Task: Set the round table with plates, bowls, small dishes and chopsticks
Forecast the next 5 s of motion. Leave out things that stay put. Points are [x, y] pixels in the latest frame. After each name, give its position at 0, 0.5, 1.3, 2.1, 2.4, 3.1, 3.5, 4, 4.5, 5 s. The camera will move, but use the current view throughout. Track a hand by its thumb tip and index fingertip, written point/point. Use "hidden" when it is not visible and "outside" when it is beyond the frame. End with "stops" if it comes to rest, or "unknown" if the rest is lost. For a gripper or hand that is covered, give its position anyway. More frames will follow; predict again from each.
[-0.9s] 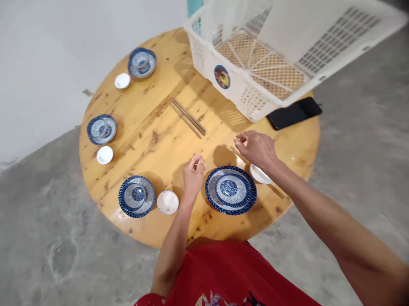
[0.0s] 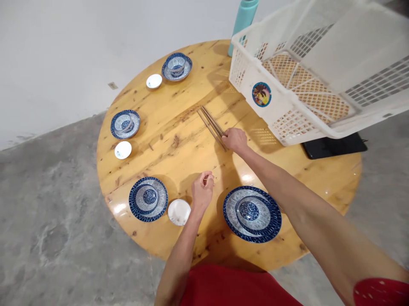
pair of wooden chopsticks: [212, 125] [202, 132] [198, 179] [194, 194] [189, 216] [178, 220] [174, 220] [177, 217] [178, 215] [179, 213]
left hand: [211, 176]/[214, 175] [205, 159]/[206, 158] [197, 188]/[201, 189] [197, 207]/[200, 212] [181, 218]/[184, 219] [181, 245]/[188, 251] [176, 242]/[181, 249] [178, 239]/[183, 246] stops
right hand: [225, 138]/[226, 138] [216, 155]/[216, 154] [199, 189]/[196, 186] [196, 210]/[199, 212] [181, 235]/[196, 239] [168, 238]/[183, 238] [180, 217]/[188, 218] [187, 199]/[189, 200] [182, 190]/[184, 194] [180, 190]/[184, 195]

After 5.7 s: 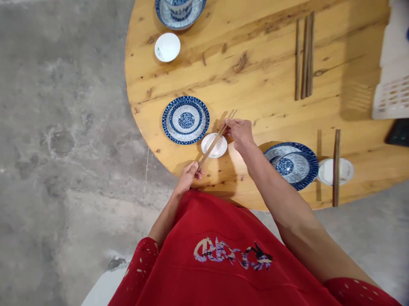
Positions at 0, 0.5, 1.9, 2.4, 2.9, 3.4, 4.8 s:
pair of wooden chopsticks: [213, 144] [214, 143] [211, 142] [213, 138] [212, 140] [213, 140] [213, 135]
pair of wooden chopsticks: [301, 58] [301, 58] [301, 58] [301, 58] [301, 58] [301, 58] [301, 48]
left hand: [200, 162]/[201, 169] [202, 160]/[203, 169] [214, 146]/[207, 144] [213, 138]/[210, 141] [213, 138]/[210, 142] [213, 139]/[211, 141] [214, 135]/[210, 132]
right hand: [223, 118]/[224, 125] [224, 118]/[224, 125] [230, 122]/[228, 127] [225, 121]/[225, 126] [225, 121]/[225, 125] [225, 122]/[225, 126] [299, 79]/[299, 76]

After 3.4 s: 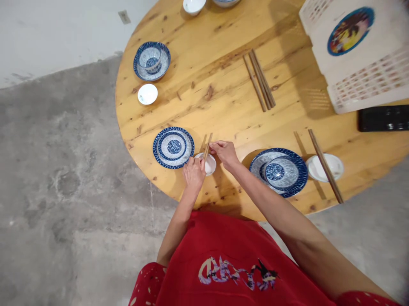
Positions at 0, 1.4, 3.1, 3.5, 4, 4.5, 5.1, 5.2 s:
pair of wooden chopsticks: [257, 82] [254, 75] hidden [237, 108] [166, 123] [146, 124] [107, 109] [103, 109]
left hand: [202, 160]/[201, 162] [200, 158]/[197, 156] [205, 174]/[206, 169] [195, 154]/[199, 152] [164, 121]/[168, 126] [146, 133]/[150, 141] [104, 112]/[107, 120] [100, 110]/[104, 118]
right hand: [208, 144]/[209, 147] [260, 98]/[260, 95] unknown

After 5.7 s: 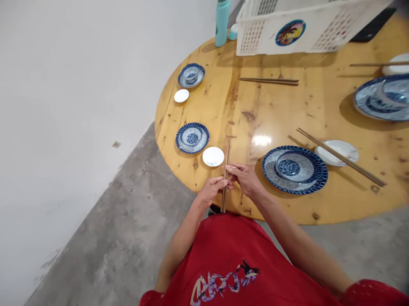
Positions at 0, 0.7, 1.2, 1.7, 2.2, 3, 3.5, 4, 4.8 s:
pair of wooden chopsticks: [226, 178] [216, 157] [211, 153] [214, 154] stops
left hand: [231, 181]/[231, 188] [213, 172]/[211, 180] [199, 169]/[199, 174] [202, 171]/[197, 174] [205, 171]/[200, 175] [193, 161]/[190, 169] [176, 157]/[174, 162] [156, 161]/[156, 166] [162, 101]/[163, 107]
right hand: [224, 166]/[225, 170] [218, 143]/[219, 149] [218, 133]/[221, 139] [222, 136]/[224, 140] [221, 136]/[224, 142] [232, 159]/[233, 162] [205, 143]/[210, 147] [172, 170]/[178, 173] [201, 94]/[202, 99]

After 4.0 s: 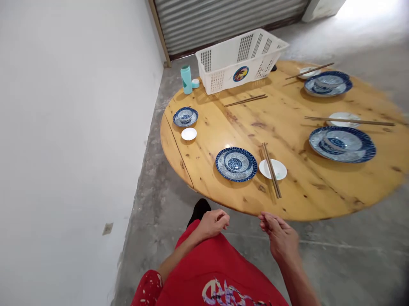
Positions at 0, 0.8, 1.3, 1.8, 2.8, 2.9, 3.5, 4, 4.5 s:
pair of wooden chopsticks: [246, 100] [246, 100] [246, 100] [249, 112] [237, 112] [234, 116] [225, 131] [218, 125] [195, 135]
left hand: [227, 216]/[228, 224] [182, 145]/[184, 150] [189, 151]/[191, 154] [194, 154]/[197, 156] [200, 131]/[203, 129] [206, 128]/[209, 123] [211, 135]/[215, 132] [202, 136]/[203, 140] [180, 140]/[180, 148]
right hand: [265, 213]/[264, 214] [218, 125]/[218, 128] [237, 106]/[239, 100] [234, 111]/[236, 113] [222, 105]/[224, 106] [219, 110]/[221, 111] [210, 124]/[210, 128] [198, 121]/[203, 128] [188, 127]/[192, 132]

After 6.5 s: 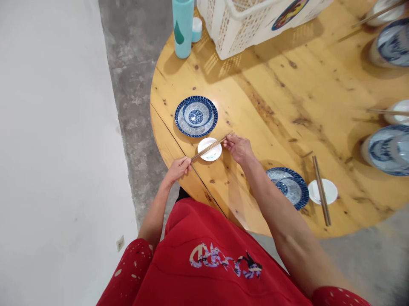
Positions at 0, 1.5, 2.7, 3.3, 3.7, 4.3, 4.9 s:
left hand: [192, 158]/[192, 168] [172, 153]/[185, 153] [175, 153]/[186, 154] [187, 153]/[188, 152] [214, 151]/[211, 147] [212, 148]/[210, 148] [195, 149]/[193, 149]
right hand: [224, 135]/[230, 138] [233, 140]/[229, 131] [230, 139]/[231, 131] [238, 153]/[238, 147] [236, 166]/[235, 161] [236, 169]/[234, 165] [230, 170]/[228, 168]

